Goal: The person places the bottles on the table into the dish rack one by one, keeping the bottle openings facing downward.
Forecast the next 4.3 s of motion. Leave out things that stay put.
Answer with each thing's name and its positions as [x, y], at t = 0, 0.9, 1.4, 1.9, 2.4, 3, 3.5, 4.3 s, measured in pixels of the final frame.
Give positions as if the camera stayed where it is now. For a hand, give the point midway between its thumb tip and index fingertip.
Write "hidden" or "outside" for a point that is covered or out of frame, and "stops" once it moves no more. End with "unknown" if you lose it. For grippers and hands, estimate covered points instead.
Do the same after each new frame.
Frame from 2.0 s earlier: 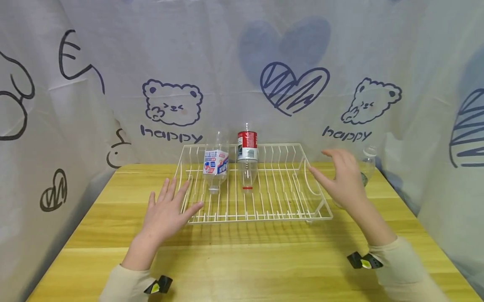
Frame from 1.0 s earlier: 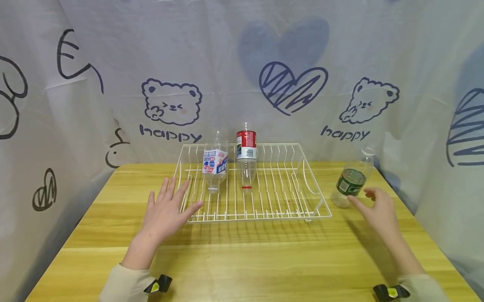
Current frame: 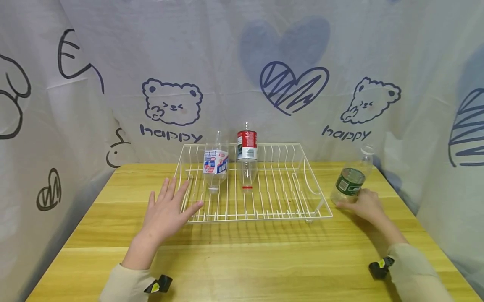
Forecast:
clear plastic bottle with green label: [352, 180] [354, 177] [359, 177] [355, 174] [341, 173] [318, 173] [314, 181] [297, 169]
right hand: [336, 198] [339, 194] [354, 186] [357, 179] [349, 175] [336, 172] [328, 173] [320, 163]

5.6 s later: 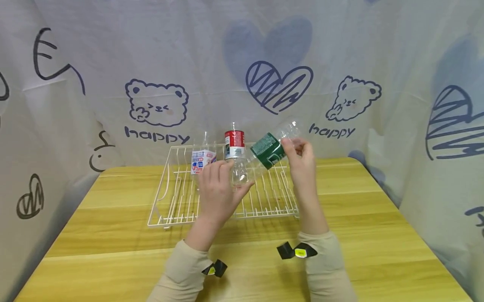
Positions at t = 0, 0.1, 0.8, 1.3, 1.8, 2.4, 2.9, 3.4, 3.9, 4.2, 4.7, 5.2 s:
clear plastic bottle with green label: [265, 153] [265, 153] [267, 150] [274, 146] [275, 145] [273, 148] [270, 151] [269, 151] stops
left hand: [242, 173] [242, 172] [246, 174] [228, 178] [191, 185] [180, 186] unknown
right hand: [284, 141] [282, 140] [282, 133] [280, 128] [274, 128] [272, 129] [269, 132] [267, 133] [263, 132] stops

